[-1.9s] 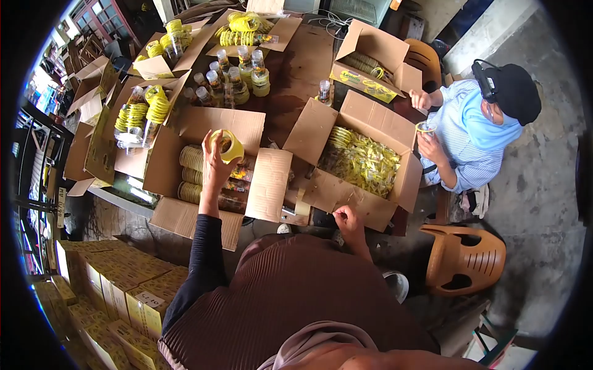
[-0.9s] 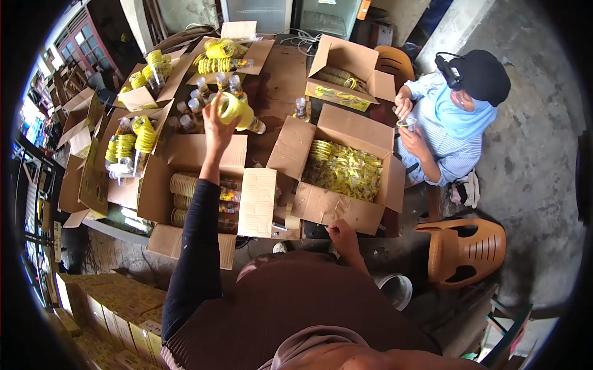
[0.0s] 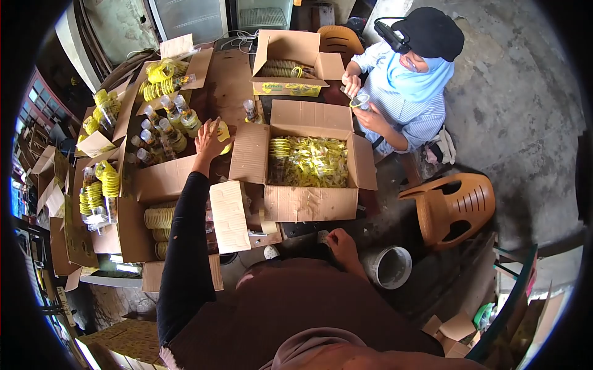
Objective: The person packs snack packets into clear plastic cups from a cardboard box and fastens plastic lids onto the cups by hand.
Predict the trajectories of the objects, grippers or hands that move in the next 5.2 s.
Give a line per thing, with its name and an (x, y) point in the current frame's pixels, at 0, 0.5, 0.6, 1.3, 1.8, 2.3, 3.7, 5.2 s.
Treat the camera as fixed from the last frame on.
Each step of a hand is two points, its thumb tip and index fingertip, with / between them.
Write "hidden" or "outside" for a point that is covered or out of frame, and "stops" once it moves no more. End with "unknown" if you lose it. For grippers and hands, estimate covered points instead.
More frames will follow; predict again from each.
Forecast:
short stack of cups with yellow lids: (280, 149) (280, 149) (280, 149) (280, 149) (280, 149) (286, 148) hidden (318, 165)
left hand: (233, 138)/(219, 114) (225, 139)/(215, 119) (225, 138)/(215, 119) (224, 138)/(215, 120) (230, 131)/(214, 111) (288, 150)/(280, 132) (321, 183)/(315, 164) (339, 201)/(332, 172)
right hand: (328, 236)/(332, 235) (323, 235)/(327, 233) (321, 232)/(325, 230) (322, 231)/(325, 230) (339, 228)/(342, 228) (372, 221)/(374, 221) (328, 186)/(329, 159) (339, 178)/(342, 173)

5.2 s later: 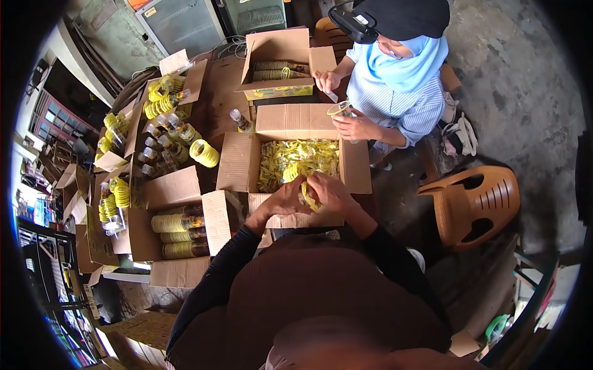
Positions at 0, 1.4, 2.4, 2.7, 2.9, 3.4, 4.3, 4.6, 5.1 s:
clear plastic cup with yellow rim: (310, 194) (298, 191) (304, 200) (300, 199) (296, 190) (308, 194) (307, 196) (306, 197) (297, 191)
left hand: (312, 211)/(307, 179) (307, 199)/(288, 175) (308, 203)/(296, 185) (305, 202)/(294, 186) (305, 198)/(291, 179) (314, 201)/(301, 178) (313, 204)/(301, 192) (310, 201)/(298, 195) (307, 199)/(289, 183)
right hand: (311, 187)/(315, 182) (308, 177)/(313, 171) (309, 181)/(313, 184) (338, 175)/(341, 180) (334, 173)/(337, 174) (311, 187)/(317, 180) (301, 187)/(305, 183) (300, 180)/(304, 182) (329, 162)/(332, 160)

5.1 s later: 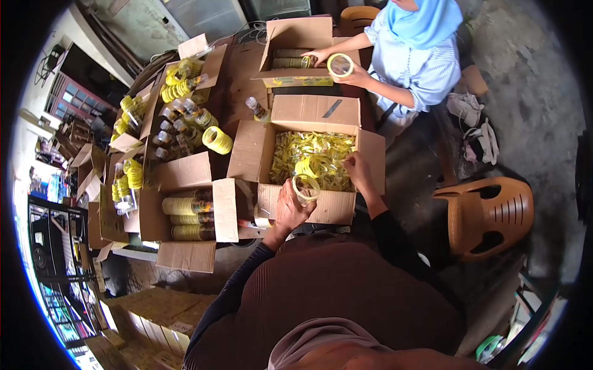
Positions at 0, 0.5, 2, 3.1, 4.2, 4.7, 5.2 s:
clear plastic cup with yellow rim: (305, 188) (318, 189) (316, 194) (301, 192) (309, 196) (294, 174) (315, 183)
left hand: (314, 197)/(297, 179) (324, 200)/(315, 171) (315, 194)/(308, 184) (308, 198)/(297, 176) (300, 178)/(297, 170) (303, 178)/(306, 174) (311, 172)/(316, 171)
right hand: (342, 159)/(346, 157) (319, 185)/(325, 173) (317, 167)/(319, 173) (309, 158)/(309, 164) (317, 164)/(316, 167) (316, 179)/(319, 172) (325, 176)/(328, 173)

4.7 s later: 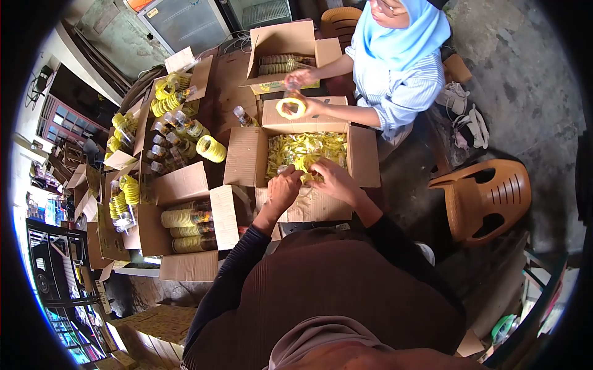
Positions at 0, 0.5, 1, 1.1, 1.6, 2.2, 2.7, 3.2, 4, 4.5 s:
clear plastic cup with yellow rim: (290, 173) (312, 181) (246, 166) (257, 163) (294, 175) (329, 177) (408, 238) (420, 213) (374, 184) (307, 186)
left hand: (299, 177)/(301, 173) (306, 171)/(311, 168) (239, 159)/(243, 156) (253, 155)/(254, 152) (286, 169)/(293, 167) (285, 182)/(292, 178) (319, 189)/(323, 183) (341, 190)/(343, 184) (353, 195)/(350, 175) (302, 201)/(299, 195)
right hand: (312, 175)/(314, 169) (320, 173)/(323, 170) (337, 179)/(342, 177) (334, 172)/(339, 169) (309, 190)/(306, 163) (337, 190)/(340, 174) (414, 243)/(418, 243) (415, 221)/(417, 223) (387, 196)/(386, 184) (325, 195)/(316, 178)

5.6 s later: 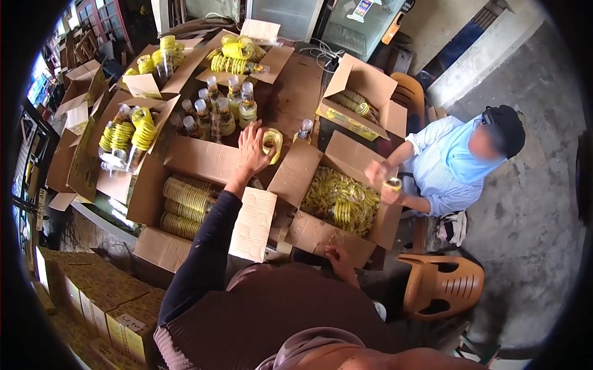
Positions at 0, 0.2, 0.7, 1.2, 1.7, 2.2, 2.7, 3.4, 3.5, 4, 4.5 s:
tall stack of yellow-rimmed plastic cups: (271, 146) (271, 146) (270, 143) (247, 133) (254, 189) (294, 229) (301, 233) (212, 184) (216, 182) (237, 183) (235, 174)
left hand: (273, 146)/(267, 126) (284, 141)/(276, 114) (271, 149)/(275, 133) (233, 129)/(223, 109) (230, 182)/(226, 152) (281, 194)/(287, 175) (303, 210)/(306, 200) (215, 176)/(206, 144) (219, 174)/(215, 144) (257, 179)/(264, 143) (318, 157)/(320, 142)
right hand: (327, 252)/(327, 246) (323, 255)/(324, 249) (320, 258)/(321, 252) (312, 260)/(313, 252) (302, 254)/(311, 234) (305, 260)/(313, 241) (309, 263)/(318, 250) (308, 244)/(311, 232) (309, 247)/(310, 237) (323, 254)/(324, 247) (329, 262)/(332, 256)

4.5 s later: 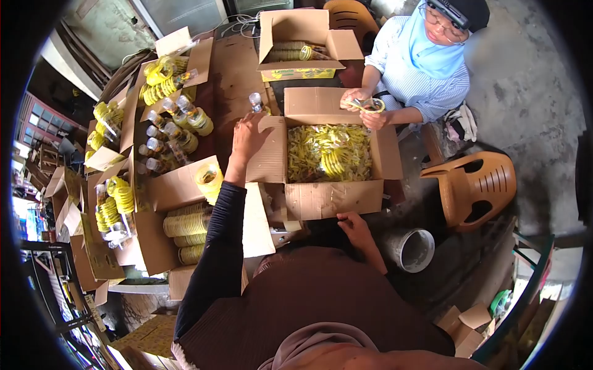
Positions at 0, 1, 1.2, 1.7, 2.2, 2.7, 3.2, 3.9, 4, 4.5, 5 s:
clear plastic cup with yellow rim: hidden hidden hidden (353, 164) (360, 172) (356, 171) (357, 177) (413, 185) (433, 204) (415, 250) (417, 177)
left hand: (272, 127)/(265, 111) (330, 175)/(327, 162) (328, 176)/(326, 162) (349, 173)/(341, 150) (342, 169)/(344, 157) (359, 181)/(348, 164) (365, 182)/(348, 164) (378, 200)/(380, 176) (370, 203)/(370, 179) (375, 154)/(367, 133) (366, 192)/(359, 169)
right hand: (340, 221)/(339, 214) (335, 172)/(337, 169) (336, 171)/(338, 169) (363, 163)/(364, 159) (370, 172)/(369, 163) (370, 173)/(370, 168) (372, 173)/(371, 160) (412, 205)/(417, 194) (425, 216)/(426, 213) (405, 254)/(402, 258) (419, 189)/(419, 188)

